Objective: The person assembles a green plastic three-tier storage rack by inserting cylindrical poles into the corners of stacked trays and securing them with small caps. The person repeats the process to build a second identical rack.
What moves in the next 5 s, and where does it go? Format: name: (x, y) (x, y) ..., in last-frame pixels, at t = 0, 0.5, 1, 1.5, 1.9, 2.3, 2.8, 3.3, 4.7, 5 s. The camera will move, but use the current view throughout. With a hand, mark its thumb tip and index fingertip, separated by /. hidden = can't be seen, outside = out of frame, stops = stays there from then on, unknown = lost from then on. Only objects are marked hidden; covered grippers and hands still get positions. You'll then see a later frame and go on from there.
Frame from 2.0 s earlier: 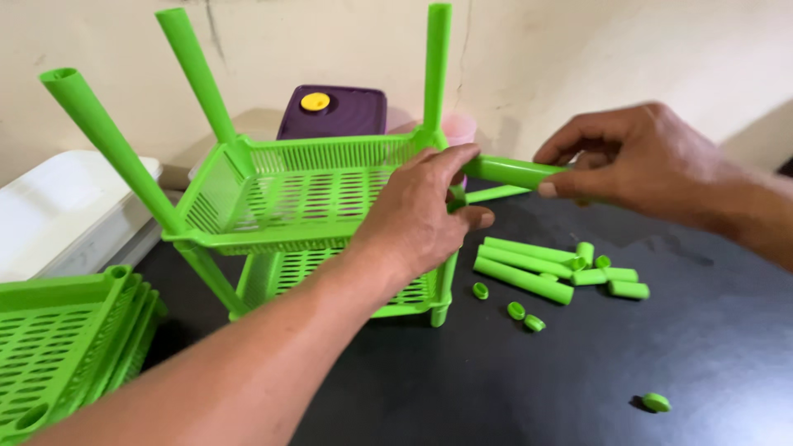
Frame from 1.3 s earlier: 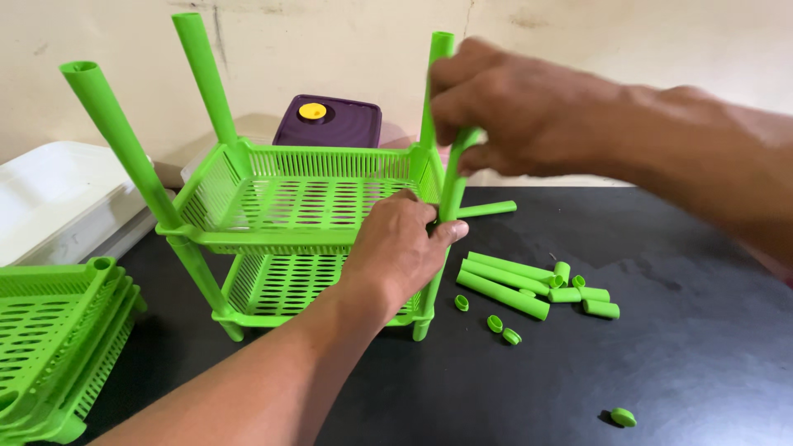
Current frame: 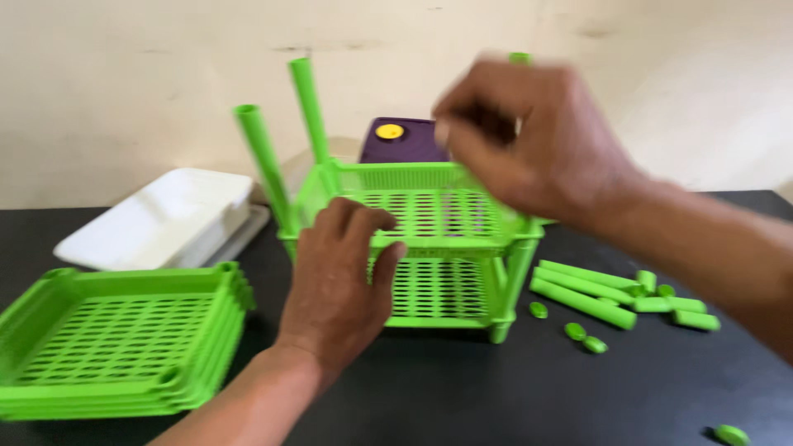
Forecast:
long green plastic pole: (565, 177) (606, 190) stops
green slotted tray: (121, 332) (121, 332) (157, 334) (156, 351) (178, 354) (168, 356) (87, 223) (313, 22) (425, 74) (458, 77)
stack of green slotted trays: (126, 359) (122, 361) (133, 362) (144, 364) stops
left hand: (393, 251)/(387, 225) (65, 310)/(16, 297) (3, 388)/(2, 391) (95, 310)/(74, 292) (69, 314)/(61, 309) (62, 312)/(66, 316) outside outside (274, 134)/(240, 21) (242, 97)/(258, 39)
right hand: (450, 128)/(451, 124) (254, 332)/(276, 342) (238, 346)/(261, 357) (243, 344)/(257, 353) (256, 288)/(282, 281) (256, 278)/(265, 261) (172, 144)/(193, 127) outside (575, 24)/(570, 25) (579, 30)/(580, 28)

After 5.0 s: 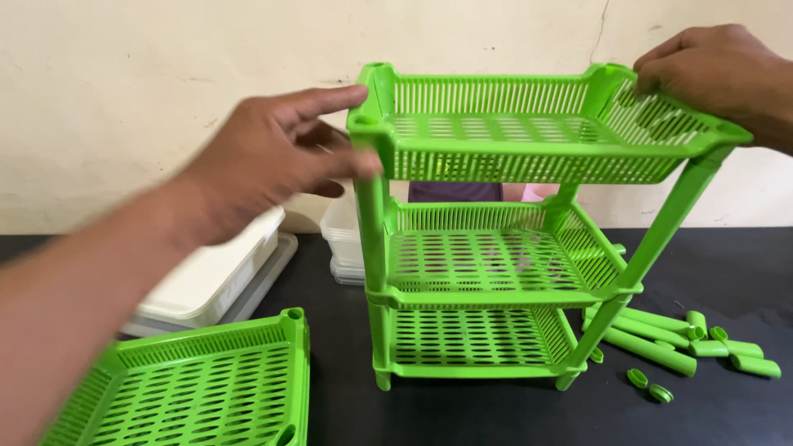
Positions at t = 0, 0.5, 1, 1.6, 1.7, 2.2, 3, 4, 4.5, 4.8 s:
green slotted tray: (520, 124) (526, 133) (528, 141) (529, 138) (534, 140) (506, 146) stops
small green cap: (637, 378) (637, 378) (637, 378) (637, 378) (637, 378) (637, 378) hidden (622, 299) (463, 32) (407, 63)
small green cap: (660, 393) (660, 393) (660, 393) (660, 393) (660, 393) (660, 393) (658, 414) (737, 291) (719, 102) (666, 76)
left hand: (370, 150)/(368, 97) (367, 104)/(384, 76) (385, 76)/(394, 85) (437, 114)/(398, 116) (446, 109)/(396, 129) (455, 88)/(394, 60) (633, 430)/(643, 410) (651, 303)/(661, 291) outside/(494, 28) (417, 27)/(420, 48)
right hand: (642, 82)/(639, 80) (653, 85)/(647, 74) (631, 85)/(619, 86) (610, 78)/(620, 86) (611, 78)/(614, 97) (751, 76)/(722, 96) (655, 426)/(659, 412) (756, 282)/(726, 287) (728, 99)/(714, 92) (673, 78)/(669, 72)

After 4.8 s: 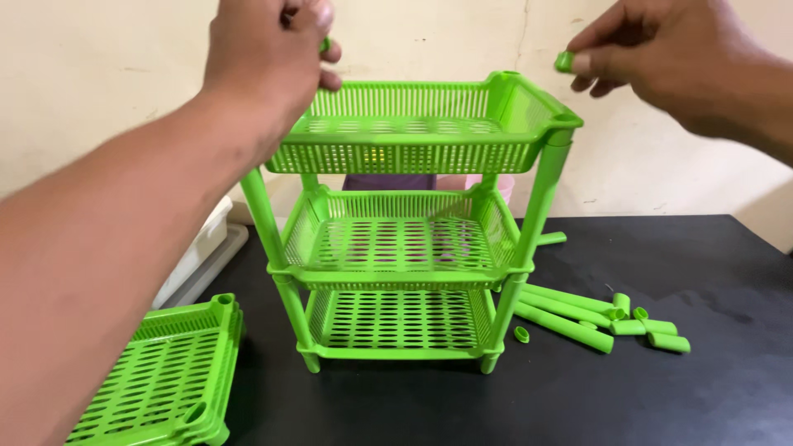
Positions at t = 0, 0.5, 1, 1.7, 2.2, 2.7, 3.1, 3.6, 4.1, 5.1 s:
small green cap: (325, 45) (296, 62) (302, 63) outside (305, 14) (338, 43) (292, 65) (276, 75) (308, 55) (308, 55)
small green cap: (565, 61) (524, 60) (526, 67) (540, 60) stops
left hand: (320, 7)/(327, 29) (294, 54)/(295, 49) (300, 56)/(296, 58) outside outside/(326, 13) (319, 81)/(346, 106) (321, 89)/(351, 109) (307, 78)/(306, 95) (251, 221)/(246, 230) (591, 382)/(567, 337)
right hand: (578, 63)/(576, 58) (534, 59)/(538, 56) (536, 69)/(543, 67) outside (357, 14)/(365, 15) (374, 40)/(381, 40) (330, 63)/(329, 56) (336, 76)/(312, 66) (549, 44)/(544, 47) (657, 409)/(640, 397)

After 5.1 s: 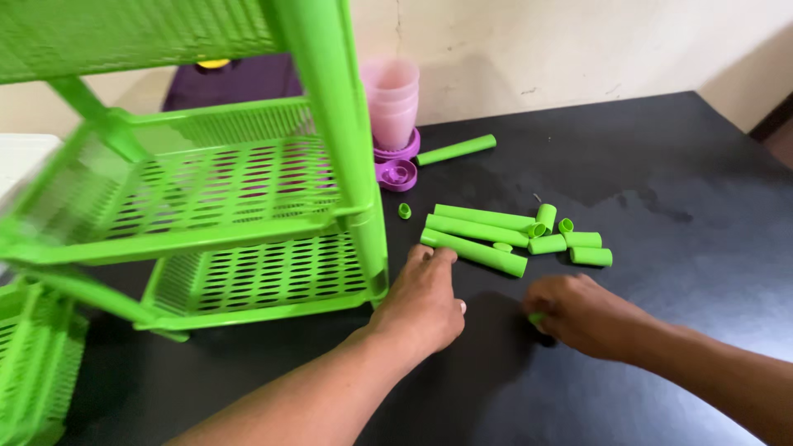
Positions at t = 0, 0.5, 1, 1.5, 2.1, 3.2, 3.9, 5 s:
green tiered plastic rack: (211, 186) (211, 186) (211, 186) (211, 186) (211, 186) (211, 186) (211, 186) (261, 128)
long green plastic pole: (328, 93) (328, 93) (328, 93) (328, 93) (328, 93) (328, 93) (328, 93) outside
green slotted tray: (136, 31) (136, 31) (136, 31) (136, 31) (136, 31) (136, 31) (136, 31) outside
small green cap: hidden hidden (493, 206) hidden hidden outside outside hidden
small green cap: (537, 318) (505, 279) (542, 166) outside outside hidden hidden hidden
left hand: (459, 306)/(446, 255) (449, 293)/(453, 280) (487, 184)/(510, 181) unknown
right hand: (537, 321)/(525, 308) (505, 291)/(491, 278) (563, 156)/(530, 154) outside outside outside outside (434, 248)/(431, 230)

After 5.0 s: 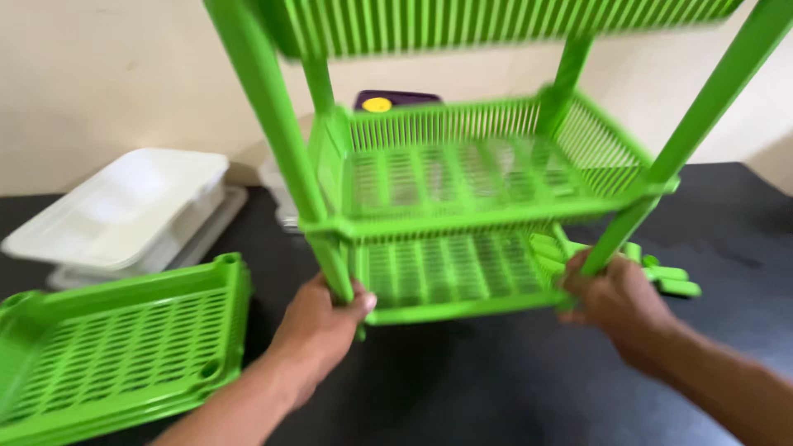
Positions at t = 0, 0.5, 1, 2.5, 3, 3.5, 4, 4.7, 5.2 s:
green tiered plastic rack: (465, 180) (642, 124) (608, 182) (555, 190) (562, 170) stops
green slotted tray: (118, 347) (118, 347) (118, 347) (118, 347) (118, 347) (118, 347) (133, 357) (266, 328) (289, 354)
stack of green slotted trays: (124, 365) (124, 365) (124, 365) (124, 365) (124, 365) (124, 365) (134, 375) (217, 356) (189, 356)
long green plastic pole: (576, 194) (576, 194) (576, 194) (492, 209) (488, 242) (469, 306) (389, 315) stops
bunch of green poles and short tubes: (638, 266) (638, 266) (638, 266) (638, 266) (568, 272) (533, 296) (541, 308) stops
left hand: (370, 298)/(361, 298) (556, 202)/(544, 200) (545, 220)/(535, 214) (473, 274)/(471, 241) (493, 328)/(485, 290) (474, 387)/(476, 362) (73, 350)/(15, 333) (84, 382)/(86, 377) (163, 308)/(136, 291)
right hand: (566, 283)/(557, 270) (720, 190)/(723, 179) (680, 223)/(682, 216) (638, 220)/(643, 217) (554, 301)/(573, 263) (519, 330)/(522, 294) (303, 343)/(323, 361) (322, 334)/(333, 334) (334, 283)/(351, 280)

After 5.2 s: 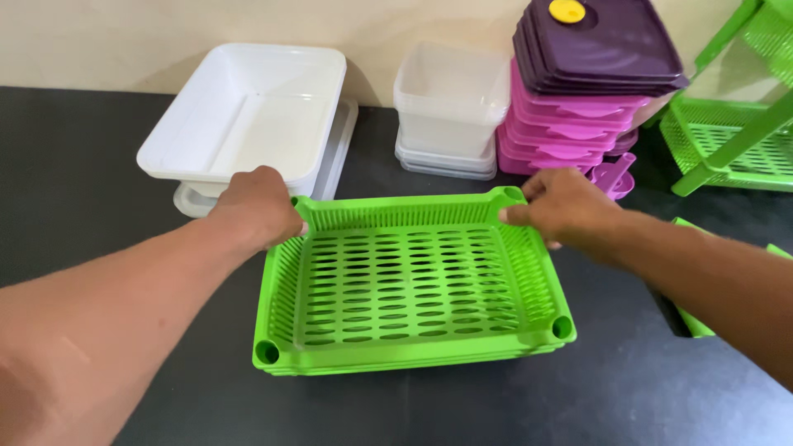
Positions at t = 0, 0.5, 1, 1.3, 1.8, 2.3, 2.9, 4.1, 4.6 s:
green slotted tray: (406, 280) (414, 262) (393, 258) (462, 209) (670, 266) (529, 320) (549, 331) (615, 331) (615, 331)
stack of green slotted trays: (406, 310) (406, 310) (406, 310) (406, 310) (342, 279) (219, 274) stops
long green plastic pole: (691, 316) (691, 316) (691, 316) (691, 316) (691, 316) (691, 316) (691, 316) (691, 316) (721, 254)
left hand: (305, 229)/(269, 207) (296, 269)/(280, 270) (272, 275)/(280, 279) (320, 193)/(315, 209) (484, 356)/(498, 319) (449, 302)/(413, 288) (456, 303)/(411, 264) (522, 286)/(509, 213) (707, 277)/(638, 224)
right hand: (507, 217)/(521, 213) (520, 192)/(515, 192) (529, 265)/(522, 244) (617, 238)/(604, 211) outside (673, 327)/(656, 318) (673, 282)/(657, 261) (743, 273)/(744, 252) (754, 257)/(723, 231)

